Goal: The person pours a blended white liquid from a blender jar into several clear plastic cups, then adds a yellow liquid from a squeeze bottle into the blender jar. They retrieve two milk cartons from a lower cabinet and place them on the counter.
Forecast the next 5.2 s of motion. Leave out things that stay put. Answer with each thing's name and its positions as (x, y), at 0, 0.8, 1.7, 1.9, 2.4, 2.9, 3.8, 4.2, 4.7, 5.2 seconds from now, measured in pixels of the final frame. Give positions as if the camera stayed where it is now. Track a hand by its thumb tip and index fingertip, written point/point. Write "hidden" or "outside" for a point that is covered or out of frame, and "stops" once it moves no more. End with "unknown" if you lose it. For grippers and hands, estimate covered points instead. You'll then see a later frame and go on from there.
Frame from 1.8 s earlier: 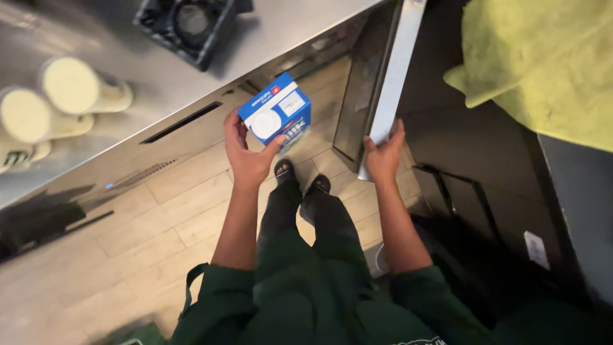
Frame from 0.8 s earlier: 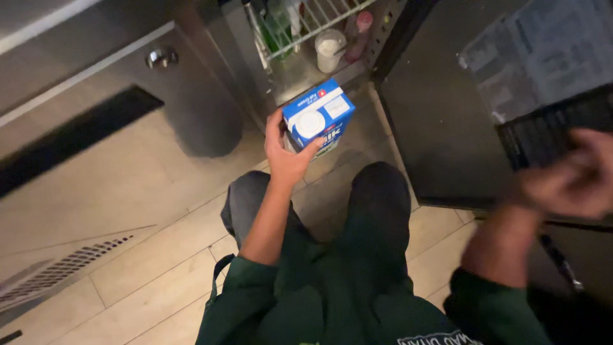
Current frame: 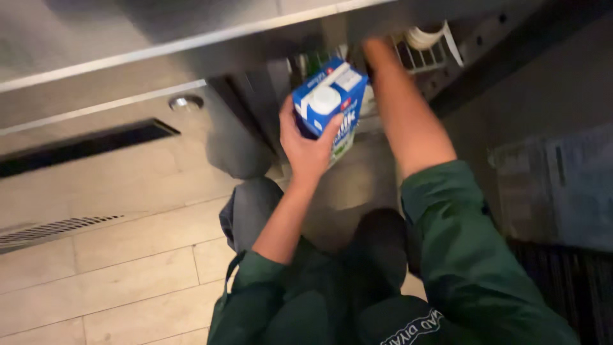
blue milk carton: (332, 105) (324, 119) (318, 158) (321, 174) (289, 172) (302, 138) (329, 105) (339, 68) (339, 76) (423, 124)
blue milk carton: hidden hidden (423, 193) (403, 214) (380, 114) (367, 30) (434, 40) stops
small white carton cap: (325, 100) (317, 125) (312, 172) (317, 186) (287, 184) (297, 152) (334, 108) (363, 111) (400, 114) (439, 118)
left hand: (339, 117)/(295, 94) (331, 140)/(288, 111) (330, 187)/(276, 152) (328, 200)/(284, 170) (302, 196)/(255, 174) (315, 161)/(267, 137) (333, 123)/(302, 88) (324, 111)/(304, 71) (329, 114)/(311, 68) (424, 147)/(423, 84)
right hand: (354, 7)/outside outside (388, 202)/(454, 173) (376, 218)/(429, 189) (355, 125)/(404, 85) (337, 48)/outside (343, 111)/(340, 81) (328, 108)/(323, 90) (336, 118)/(328, 104) (440, 132)/(442, 114)

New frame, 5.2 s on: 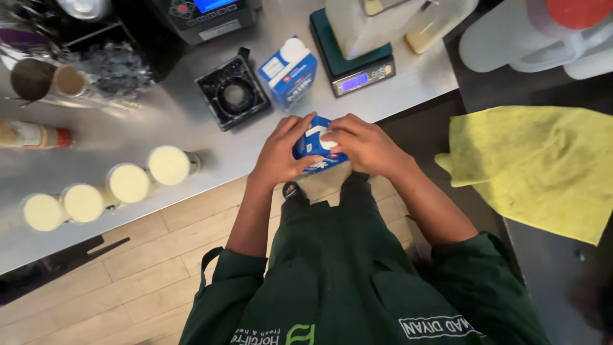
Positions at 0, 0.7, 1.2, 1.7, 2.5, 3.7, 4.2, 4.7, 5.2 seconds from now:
blue milk carton: (317, 146) (423, 132) (476, 60) outside outside outside outside outside outside
small white carton cap: (329, 140) (413, 90) (427, 92) (449, 96) stops
left hand: (323, 163)/(314, 114) (401, 157)/(404, 109) (448, 110)/(414, 35) (436, 10)/outside (413, 26)/outside (415, 16)/outside (406, 20)/outside (399, 28)/outside (368, 35)/outside
right hand: (332, 151)/(325, 137) (411, 104)/(418, 84) (476, 102)/(522, 40) outside outside outside outside outside outside

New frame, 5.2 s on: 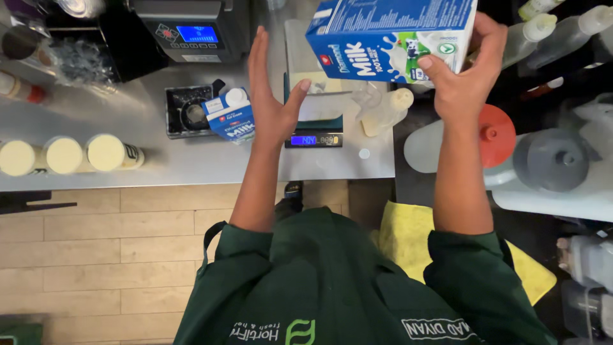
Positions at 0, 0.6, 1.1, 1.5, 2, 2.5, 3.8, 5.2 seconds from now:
blue milk carton: (393, 38) (392, 75) (245, 146) (222, 161) (202, 167) (169, 193) (143, 178) outside
small white carton cap: (364, 153) (364, 153) (343, 136) (310, 139) (210, 154) (168, 169) (135, 168) outside
left hand: (308, 81)/(266, 34) (309, 129)/(277, 89) (248, 168)/(223, 141) (219, 183)/(201, 147) (203, 186)/(184, 148) (172, 203)/(156, 163) (151, 199)/(121, 169) outside
right hand: (416, 58)/(461, 23) (421, 116)/(402, 101) (337, 145)/(348, 132) (315, 137)/(318, 130) (220, 151)/(222, 145) (192, 167)/(184, 160) (160, 162)/(157, 145) (9, 262)/outside

